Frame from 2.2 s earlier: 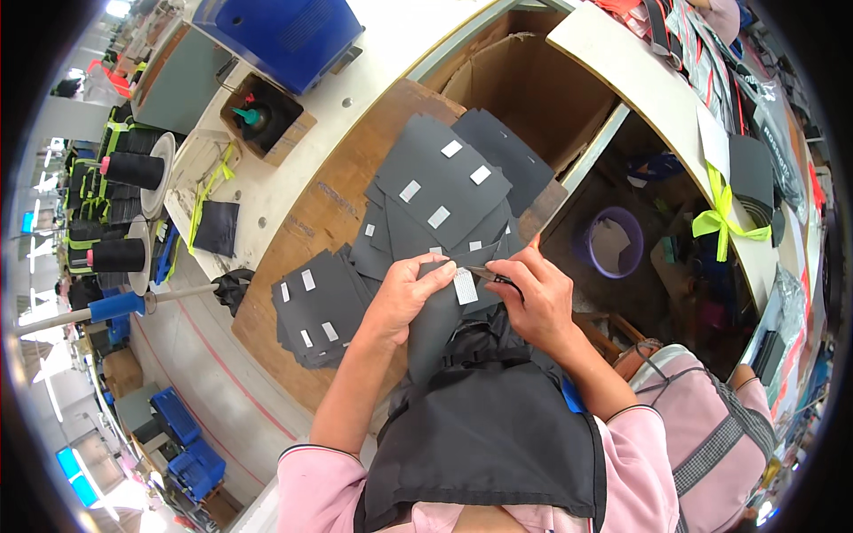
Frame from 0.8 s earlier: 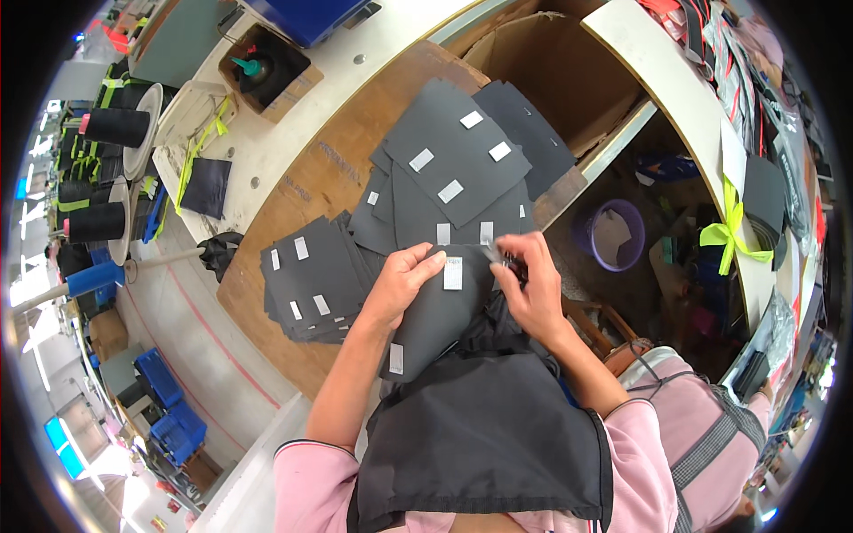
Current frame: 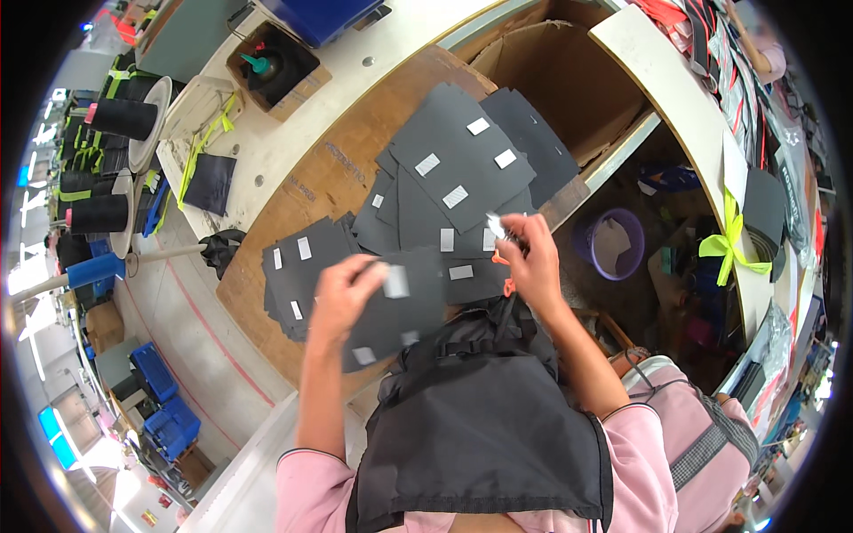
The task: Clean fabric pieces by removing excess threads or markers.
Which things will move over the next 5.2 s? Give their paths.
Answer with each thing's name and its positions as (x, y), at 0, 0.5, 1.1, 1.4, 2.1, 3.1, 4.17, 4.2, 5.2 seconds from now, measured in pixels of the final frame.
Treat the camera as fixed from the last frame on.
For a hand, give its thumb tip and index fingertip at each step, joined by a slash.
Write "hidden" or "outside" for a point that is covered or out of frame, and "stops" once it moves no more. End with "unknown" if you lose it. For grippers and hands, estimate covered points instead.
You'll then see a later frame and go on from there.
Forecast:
thread snips with orange cord: (508, 235) (479, 225) (502, 220) (492, 229) (484, 269) (475, 268) (488, 249) (490, 242) (456, 274)
gray fabric piece with white patches: (393, 306) (293, 293) stops
gray fabric piece with white patches: (467, 160) (467, 160) (462, 185) (445, 296) (446, 281) (455, 280) (418, 301) (419, 302) (416, 281)
left hand: (377, 270)/(378, 268) (408, 215)/(407, 207) (452, 208)/(444, 199) (452, 258)/(457, 251) (447, 264)/(454, 253) (451, 266)/(450, 255) (435, 285)/(448, 273) (435, 287)/(448, 276) (414, 266)/(426, 276)
right hand: (498, 245)/(504, 225) (486, 227)/(477, 196) (491, 209)/(476, 182) (473, 241)/(472, 225) (473, 276)/(481, 252) (467, 278)/(478, 256) (497, 261)/(487, 238) (494, 260)/(487, 234) (465, 283)/(462, 267)

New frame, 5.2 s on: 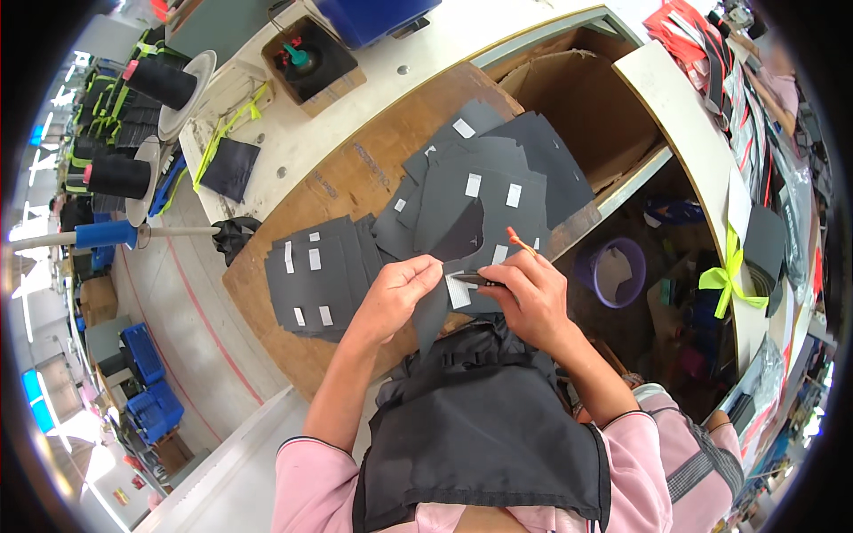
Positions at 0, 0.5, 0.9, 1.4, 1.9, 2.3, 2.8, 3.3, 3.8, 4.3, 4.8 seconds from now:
thread snips with orange cord: (480, 280) (499, 255) (510, 240) (534, 243) (489, 271) (527, 264) (512, 253) (501, 287) (501, 289) (497, 292) (492, 293)
gray fabric piece with white patches: (441, 282) (456, 243) (463, 262) (464, 283) (449, 293) (449, 295) (462, 279) (429, 324) (422, 335) (416, 344) (415, 342)
left hand: (439, 268)/(449, 280) (399, 256)/(423, 248) (388, 270)/(388, 253) (456, 253)/(455, 245) (452, 259)/(453, 255) (448, 262)/(449, 255) (450, 261)/(445, 227) (449, 261)/(454, 277) (456, 267)/(453, 287) stops
right hand: (486, 290)/(487, 273) (499, 257)/(482, 266) (491, 257)/(484, 244) (515, 254)/(523, 225) (495, 282)/(499, 262) (505, 264)/(512, 244) (486, 264)/(492, 265) (497, 298)/(502, 273) (506, 298)/(503, 277) (501, 300)/(496, 280) (495, 307)/(496, 286)

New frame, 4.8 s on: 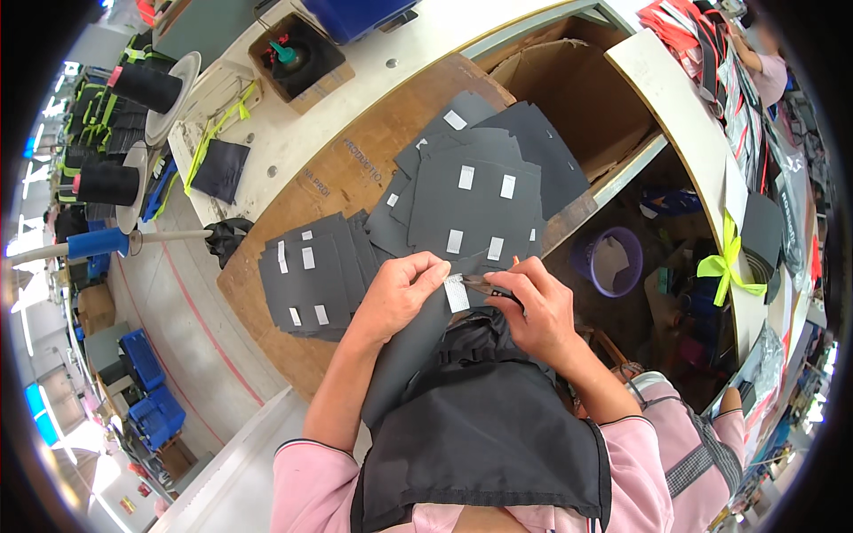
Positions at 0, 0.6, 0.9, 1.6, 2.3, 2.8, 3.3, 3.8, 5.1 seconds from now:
thread snips with orange cord: (488, 286) (495, 295) (496, 297) (469, 284) (455, 242) (444, 239) (542, 234) (538, 202) (490, 254)
gray fabric piece with white patches: (412, 340) (416, 347) (410, 349) (392, 278) (368, 286) (338, 284) (319, 281) (313, 278) (313, 278)
gray fabric piece with white patches: (480, 212) (480, 212) (480, 212) (480, 212) (480, 212) (480, 212) (480, 212) (476, 211) (447, 262)
left hand: (445, 264)/(446, 283) (454, 272)/(454, 291) (451, 272)/(450, 292) (371, 225)/(383, 234) (314, 262)/(327, 252) (285, 275)/(297, 277) (282, 275)/(266, 273) (432, 220)/(412, 189) (451, 242)/(457, 248)
right hand: (492, 301)/(492, 280) (498, 302)/(499, 283) (494, 304)/(496, 283) (459, 283)/(442, 281) (427, 258)/(423, 242) (425, 249)/(413, 232) (524, 232)/(516, 232) (520, 197)/(537, 179) (485, 269)/(488, 241)

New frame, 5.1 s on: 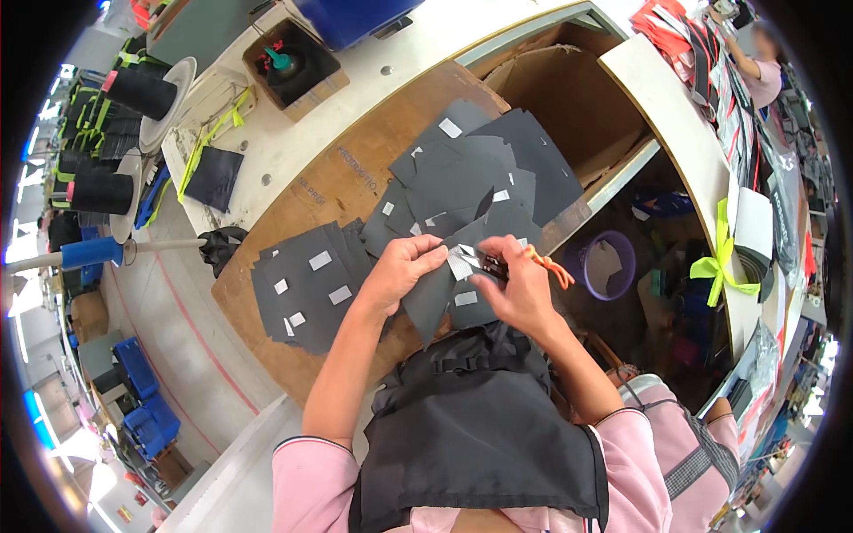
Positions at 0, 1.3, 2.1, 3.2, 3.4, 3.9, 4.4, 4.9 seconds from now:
thread snips with orange cord: (488, 264) (523, 242) (500, 281) (498, 277) (494, 280) (481, 258) (501, 229) (502, 226)
gray fabric piece with white patches: (446, 273) (434, 305) (445, 300) (434, 317) (433, 316) (433, 261) (453, 312) (451, 291)
left hand: (449, 253)/(454, 258) (425, 282)/(429, 282) (459, 267)/(462, 264) (455, 274)/(459, 276) (453, 273)/(457, 276) (387, 266)/(395, 247) (442, 325)/(441, 267) (465, 274)/(449, 220)
right hand: (483, 279)/(486, 252) (501, 262)/(497, 256) (500, 289)/(505, 267) (498, 287)/(500, 270) (494, 288)/(495, 271) (476, 252)/(462, 265) (474, 229)/(467, 232) (488, 221)/(477, 221)

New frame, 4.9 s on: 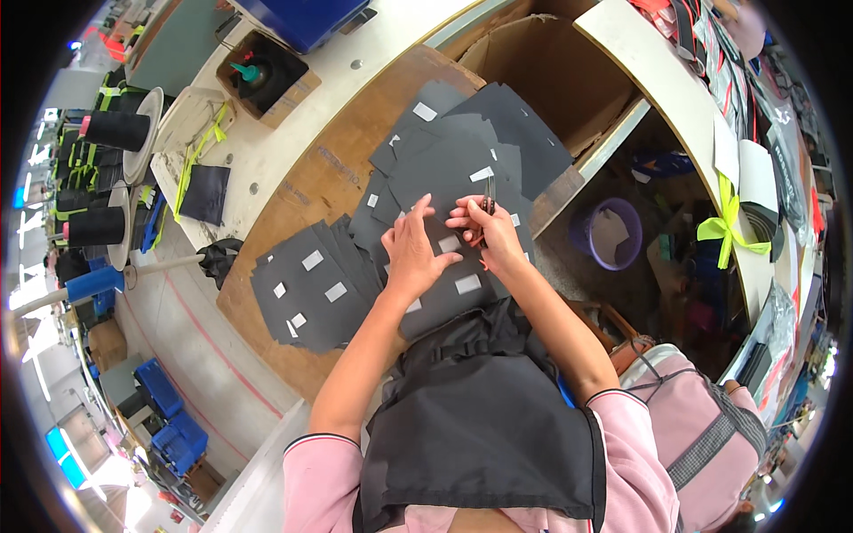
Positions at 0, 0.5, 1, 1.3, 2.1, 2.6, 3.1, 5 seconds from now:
thread snips with orange cord: (488, 204) (472, 226) (467, 262) (461, 257) (488, 216) (499, 226) (458, 272) (453, 281)
gray fabric piece with white patches: (440, 276) (434, 272) (414, 279) (417, 282) (409, 291) (429, 275) (394, 285) (384, 326)
left hand: (456, 257)/(431, 204) (417, 235)/(417, 226) (417, 249)/(414, 232) (424, 257)/(415, 231) (379, 264)/(375, 229) (415, 270)/(410, 260) (407, 257)/(417, 268) (418, 271)/(424, 286)
right hand: (472, 200)/(461, 202) (464, 232)/(458, 218) (466, 270)/(470, 244) (469, 268)/(466, 248) (463, 228)/(456, 230) (476, 229)/(482, 240) (463, 279)/(459, 256) (477, 284)/(463, 272)

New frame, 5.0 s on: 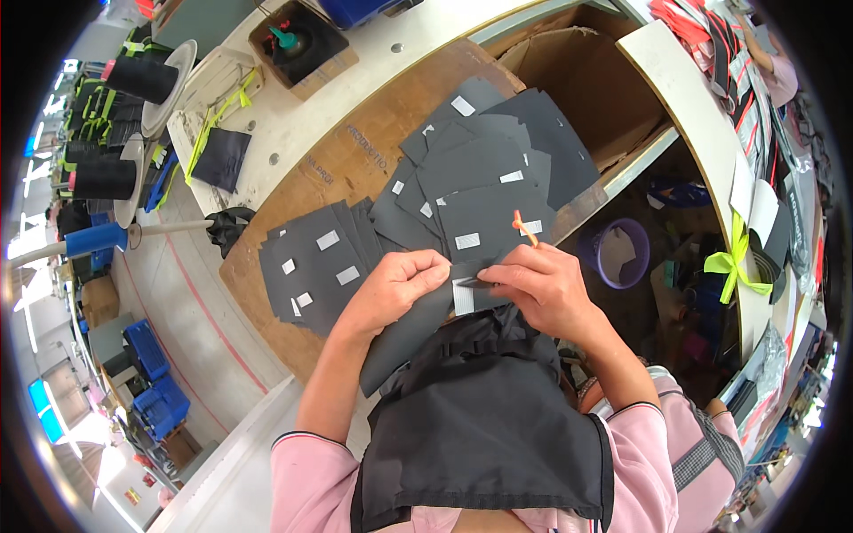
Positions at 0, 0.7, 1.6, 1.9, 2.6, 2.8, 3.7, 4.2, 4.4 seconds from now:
thread snips with orange cord: (480, 281) (476, 292) (543, 198) (527, 191) (525, 231) (516, 260) (499, 263) (502, 267) (511, 273)
gray fabric piece with white patches: (417, 320) (406, 299) (339, 284) stops
gray fabric piece with white patches: (493, 249) (493, 249) (493, 249) (506, 249) (459, 276) (449, 276) (452, 285) stops
left hand: (446, 267)/(449, 282) (444, 253)/(445, 261) (464, 226)/(457, 183) (500, 226)/(503, 170) (466, 238)/(468, 241) (460, 238)/(464, 245) (451, 240)/(457, 249) stops
right hand: (501, 288)/(493, 274) (481, 300)/(473, 281) (532, 205)/(544, 204) (526, 202)/(533, 200) (504, 230)/(506, 205) (505, 266)/(517, 237) (495, 271)/(504, 250) (494, 272)/(505, 254) (496, 275)/(508, 258)

